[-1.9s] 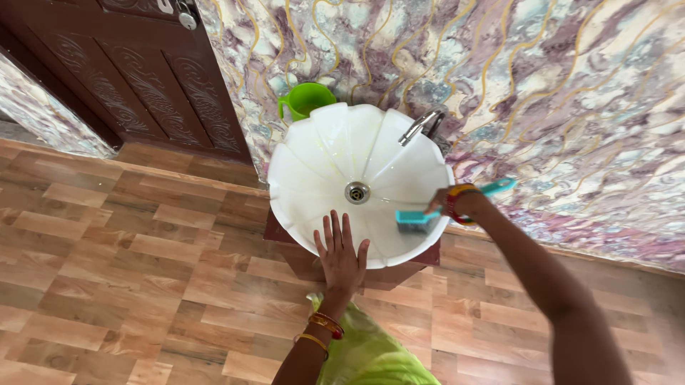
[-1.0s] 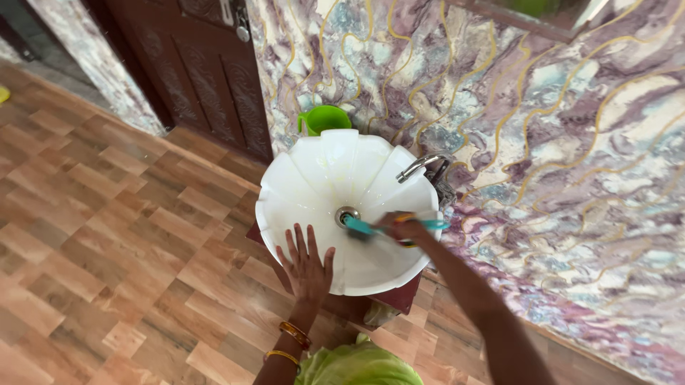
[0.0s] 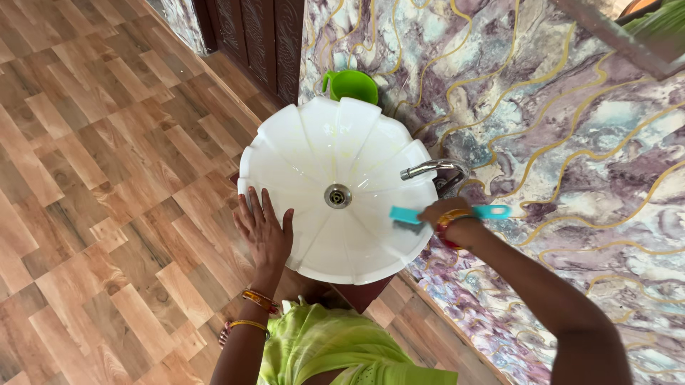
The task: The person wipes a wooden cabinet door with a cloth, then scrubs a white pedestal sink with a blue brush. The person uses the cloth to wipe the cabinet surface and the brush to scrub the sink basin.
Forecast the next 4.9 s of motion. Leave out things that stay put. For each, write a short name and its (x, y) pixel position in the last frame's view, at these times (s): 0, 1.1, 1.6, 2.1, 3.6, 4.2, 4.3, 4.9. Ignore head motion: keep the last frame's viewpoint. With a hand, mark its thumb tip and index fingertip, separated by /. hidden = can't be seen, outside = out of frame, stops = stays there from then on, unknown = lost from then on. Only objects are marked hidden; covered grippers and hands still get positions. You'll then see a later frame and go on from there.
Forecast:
blue long-handled scrub brush: (449, 216) (333, 202) (354, 191) (339, 172) (315, 166) (344, 168) (359, 148) (348, 176)
left hand: (290, 210)/(262, 191) (261, 205)/(243, 191) (257, 204)/(242, 188) (258, 208)/(243, 193) (255, 203)/(249, 191) (258, 206)/(254, 198) (259, 208)/(254, 200) (259, 207)/(248, 195)
right hand: (425, 220)/(419, 220) (327, 207)/(306, 189) (346, 192)/(331, 179) (333, 176)/(319, 155) (316, 167)/(303, 139) (342, 164)/(331, 138) (356, 152)/(350, 125) (342, 181)/(337, 158)

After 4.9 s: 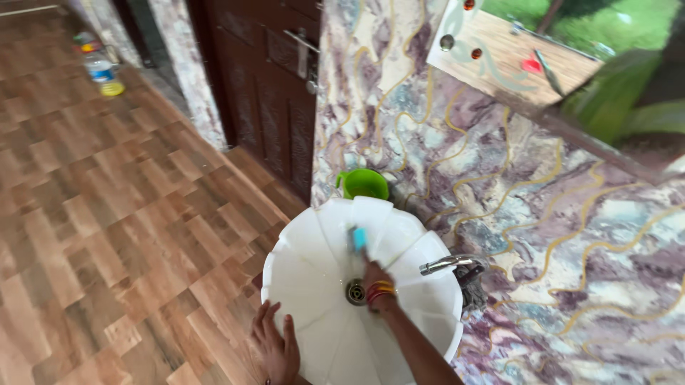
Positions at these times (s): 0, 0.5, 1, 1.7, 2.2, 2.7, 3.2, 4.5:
blue long-handled scrub brush: (371, 269) (375, 272) (388, 331) (326, 347) outside (383, 301) (387, 262) (394, 252)
left hand: (289, 315)/(278, 302) (296, 243)/(279, 221) (300, 245)/(289, 221) (302, 250)/(292, 222) (298, 251)/(288, 223) (289, 247)/(283, 221) (288, 249)/(286, 220) (290, 235)/(291, 207)
right hand: (366, 275)/(359, 252) (372, 276)/(370, 251) (389, 342)/(396, 309) (324, 362)/(333, 344) outside (380, 310)/(389, 297) (371, 271)/(391, 259) (370, 265)/(397, 255)

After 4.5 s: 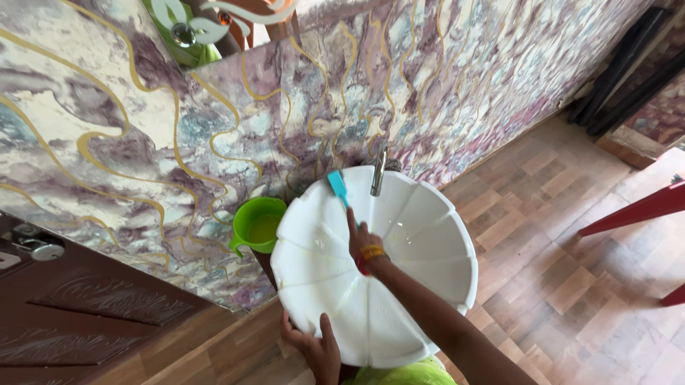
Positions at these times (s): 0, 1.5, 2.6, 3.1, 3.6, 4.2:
blue long-handled scrub brush: (351, 215) (362, 280) (379, 253) (374, 264) (397, 307) (408, 317)
left hand: (324, 318)/(287, 315) (322, 318)/(294, 310) (322, 319)/(298, 310) (319, 319)/(295, 312) (325, 318)/(303, 310) (321, 312)/(298, 305)
right hand: (358, 241)/(355, 213) (363, 284)/(352, 273) (379, 259)/(368, 244) (372, 268)/(363, 257) (403, 311)/(389, 298) (419, 316)/(402, 308)

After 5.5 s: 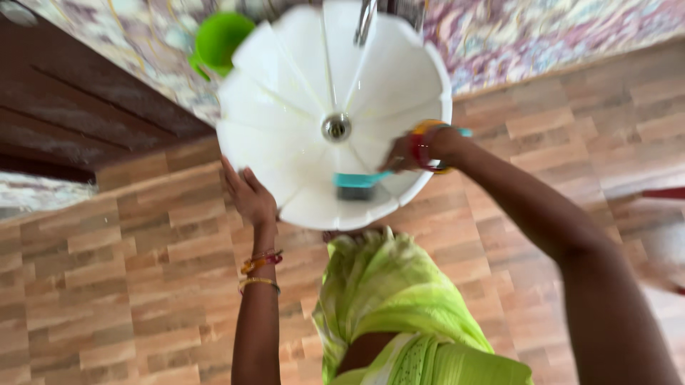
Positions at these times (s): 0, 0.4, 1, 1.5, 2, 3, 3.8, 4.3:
blue long-handled scrub brush: (401, 167) (320, 175) (289, 166) (329, 112) (300, 117) (309, 102) (369, 141) (347, 131)
left hand: (247, 168)/(221, 157) (248, 173)/(228, 160) (226, 182)/(225, 163) (229, 176)/(222, 163) (232, 176)/(219, 164) (248, 177)/(228, 169) (248, 183)/(235, 175) (245, 182)/(232, 174)
right hand: (393, 171)/(378, 167) (324, 180)/(310, 171) (295, 173)/(277, 158) (325, 121)/(310, 103) (315, 126)/(290, 103) (322, 114)/(298, 83) (365, 146)/(338, 135) (352, 136)/(333, 134)

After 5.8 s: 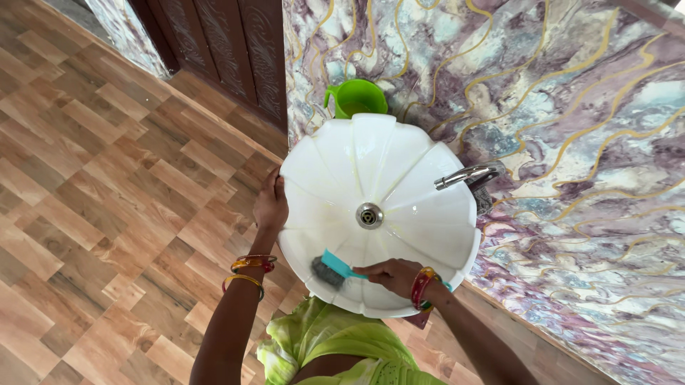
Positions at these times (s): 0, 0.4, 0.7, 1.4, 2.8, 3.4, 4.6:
blue long-handled scrub brush: (383, 279) (421, 263) (448, 238) (416, 227) (424, 240) (429, 233) (393, 244)
left hand: (280, 175)/(278, 164) (280, 174)/(279, 164) (281, 173)/(280, 164) (282, 171)/(279, 163) (368, 235)/(382, 223) (382, 232)/(394, 220) (350, 227)/(371, 215)
right hand: (377, 272)/(364, 266) (409, 264)/(396, 258) (429, 242)/(414, 236) (414, 225)/(399, 217) (436, 254)/(428, 237) (449, 234)/(462, 217) (401, 256)/(407, 246)

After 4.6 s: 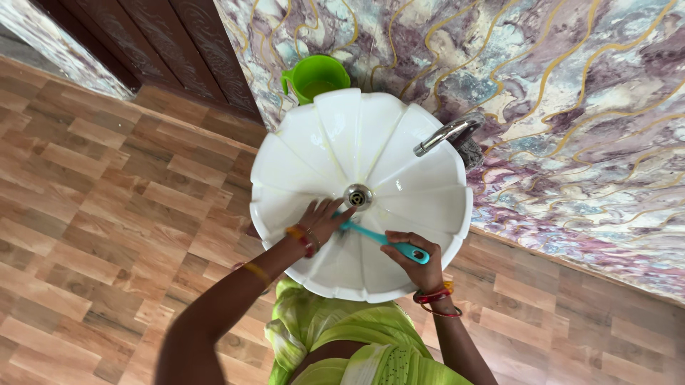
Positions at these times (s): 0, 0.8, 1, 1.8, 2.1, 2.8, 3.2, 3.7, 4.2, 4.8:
blue long-handled scrub brush: (379, 237) (364, 237) (327, 264) (321, 285) (371, 251) (335, 240) (307, 236) (296, 233) (311, 211) (317, 225)
left hand: (335, 227)/(353, 211) (330, 216)/(339, 215) (277, 243)/(289, 237) (281, 246)/(291, 243) (351, 226)/(364, 222) (318, 210)/(332, 210) (289, 197)/(307, 199) (274, 188)/(287, 191) (301, 171)/(309, 174) (334, 196)/(340, 204)
right hand: (386, 252)/(391, 240) (367, 240)/(369, 237) (340, 270)/(342, 263) (333, 296)/(336, 293) (360, 260)/(367, 257) (326, 244)/(332, 246) (297, 245)/(304, 245) (293, 241)/(297, 242) (307, 215)/(311, 215) (303, 217)/(309, 220)

